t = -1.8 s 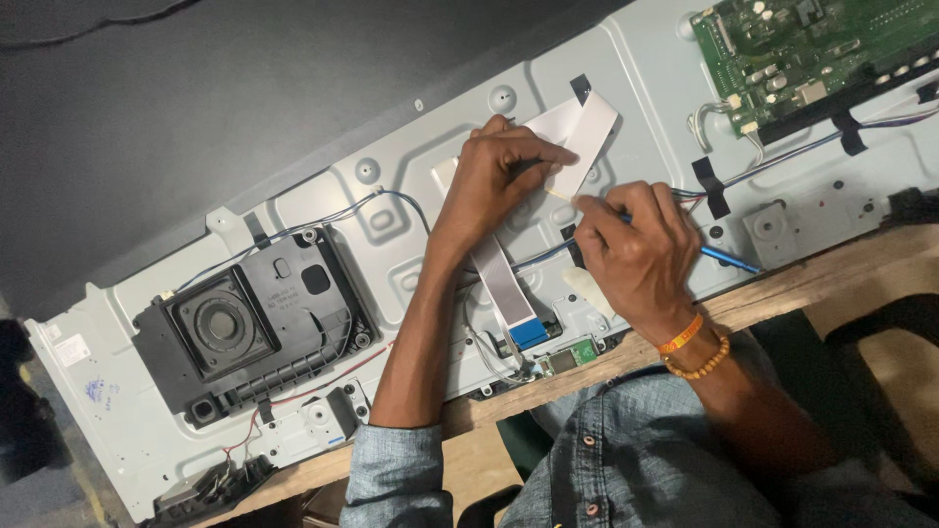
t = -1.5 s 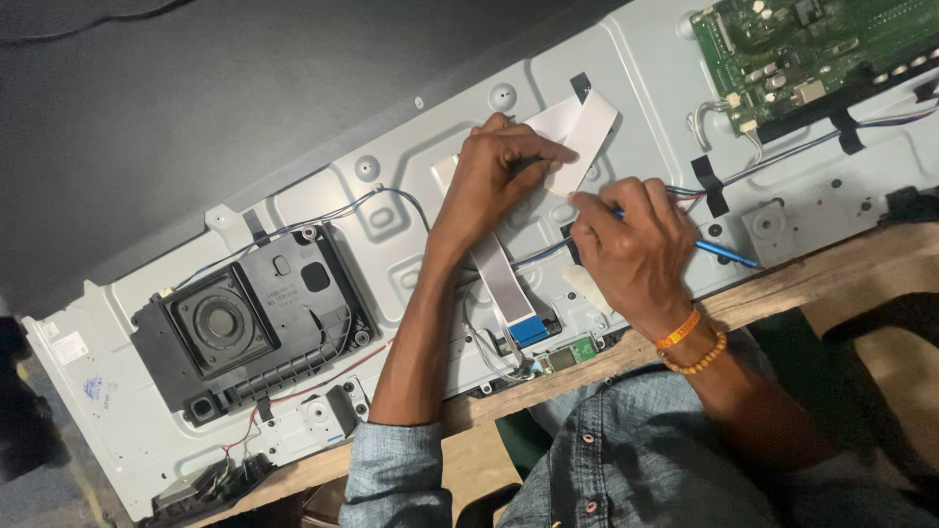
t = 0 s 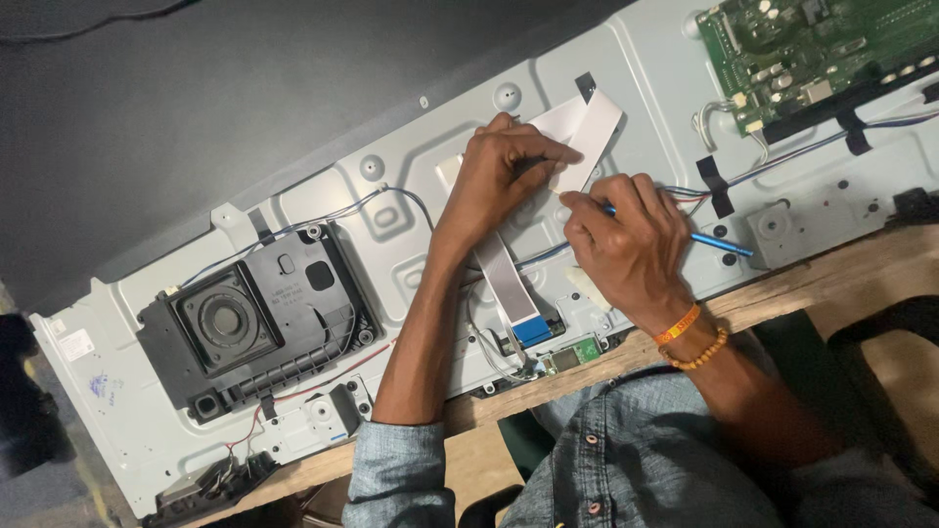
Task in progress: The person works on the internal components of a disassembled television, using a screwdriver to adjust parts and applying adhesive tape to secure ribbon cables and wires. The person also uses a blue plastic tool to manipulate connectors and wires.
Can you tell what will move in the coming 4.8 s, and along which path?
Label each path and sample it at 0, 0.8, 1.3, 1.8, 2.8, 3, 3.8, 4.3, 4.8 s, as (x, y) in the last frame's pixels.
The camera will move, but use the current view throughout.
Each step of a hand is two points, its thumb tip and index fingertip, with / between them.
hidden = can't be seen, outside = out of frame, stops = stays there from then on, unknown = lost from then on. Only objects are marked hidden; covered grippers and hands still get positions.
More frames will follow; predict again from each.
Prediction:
white flat ribbon cable: (555, 123) (556, 122) (554, 122) (528, 142) (504, 135) stops
blue plastic tool: (695, 238) (689, 237) (720, 244) outside outside outside outside hidden hidden
left hand: (565, 173)/(575, 154) (565, 170)/(576, 153) (557, 168)/(568, 154) (509, 133)/(513, 101) (693, 24)/(677, 41) (688, 26)/(669, 38) (680, 24)/(669, 43) (684, 25)/(673, 46) (688, 24)/(674, 47)

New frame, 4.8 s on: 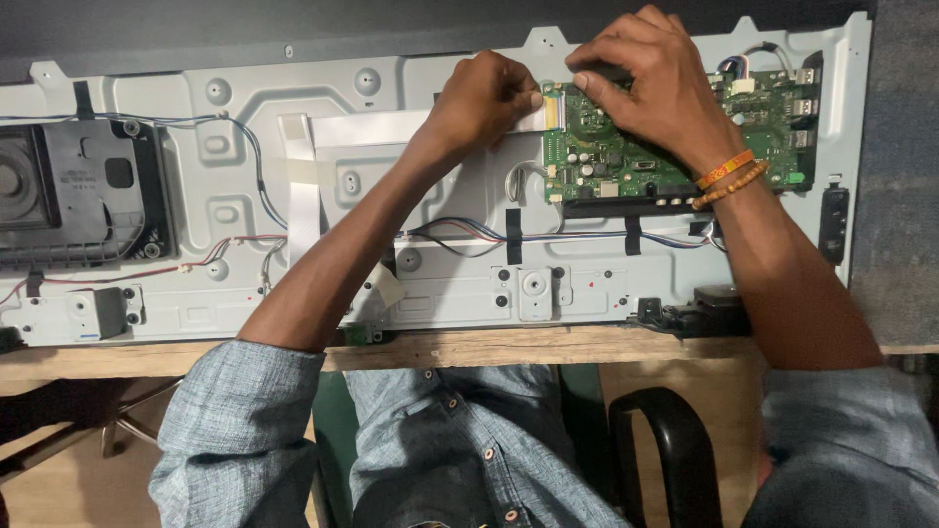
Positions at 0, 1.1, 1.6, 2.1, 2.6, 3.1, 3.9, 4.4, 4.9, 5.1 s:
white flat ribbon cable: (364, 129) (363, 132) (362, 131) (359, 133) (331, 135) (336, 140) (368, 123) (360, 123) (351, 132) (339, 139)
left hand: (540, 98)/(528, 113) (542, 99)/(527, 111) (521, 93)/(508, 87) (518, 111)/(505, 94) (531, 118)/(521, 118) (532, 117)/(519, 125) (265, 148)/(260, 155) (331, 262)/(323, 256) (322, 265)/(319, 252) (316, 306)/(318, 287)
right hand: (586, 82)/(584, 71) (579, 80)/(569, 70) (575, 81)/(566, 69) (574, 80)/(568, 71) (569, 87)/(555, 73) (565, 90)/(550, 62) (496, 96)/(492, 71) (340, 270)/(334, 237) (345, 263)/(344, 241) (337, 255)/(343, 235)

